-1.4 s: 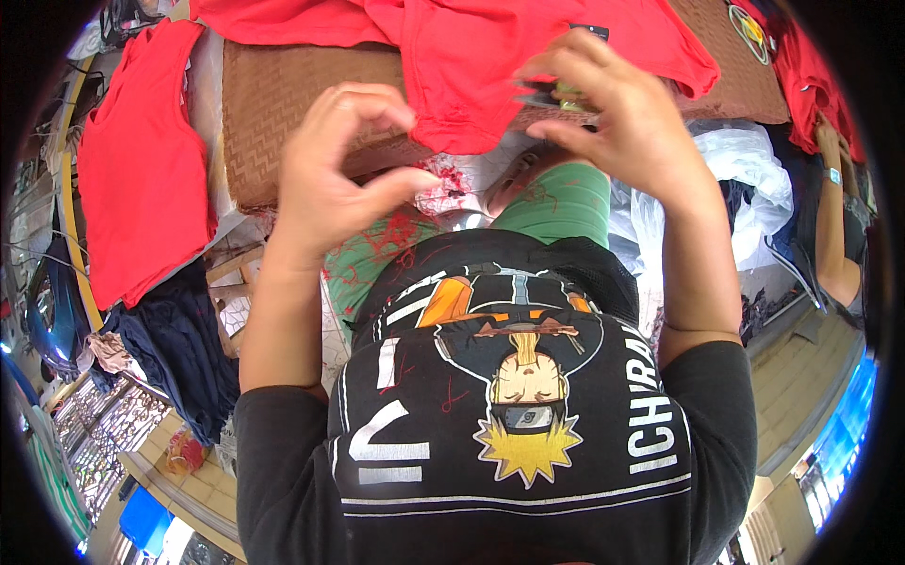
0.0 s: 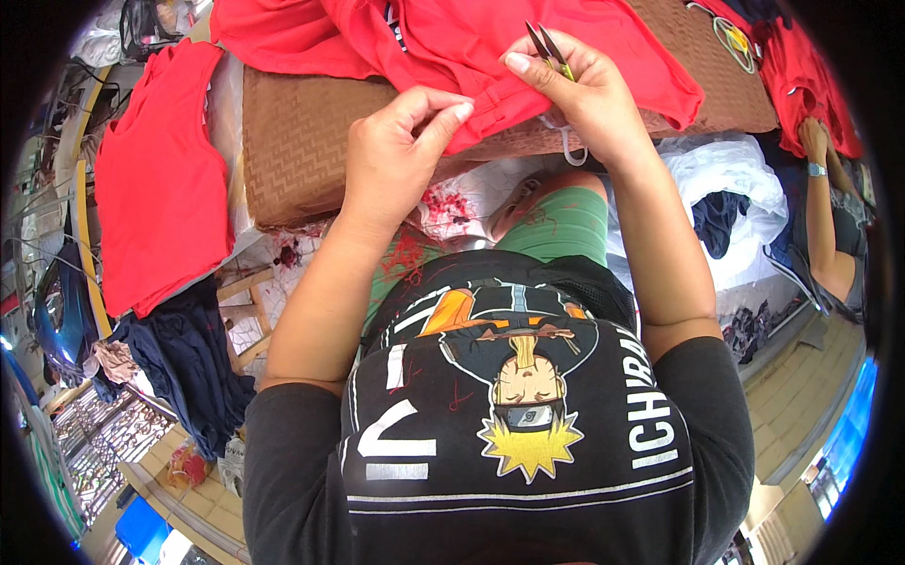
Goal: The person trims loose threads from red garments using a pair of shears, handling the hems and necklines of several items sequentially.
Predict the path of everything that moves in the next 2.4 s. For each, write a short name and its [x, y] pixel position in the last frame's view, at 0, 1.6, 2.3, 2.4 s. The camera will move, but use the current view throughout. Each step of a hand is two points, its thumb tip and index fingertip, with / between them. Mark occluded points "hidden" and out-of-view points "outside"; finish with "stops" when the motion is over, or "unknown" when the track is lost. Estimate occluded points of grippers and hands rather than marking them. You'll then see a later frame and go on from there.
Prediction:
yellow-handled thread snips: [557, 62] [615, 100] [594, 87] [590, 90]
left hand: [460, 109]/[459, 97] [489, 110]/[486, 100] [495, 118]/[493, 88] [494, 115]/[492, 90]
right hand: [516, 62]/[514, 60] [561, 99]/[563, 113] [536, 81]/[552, 104] [533, 85]/[548, 107]

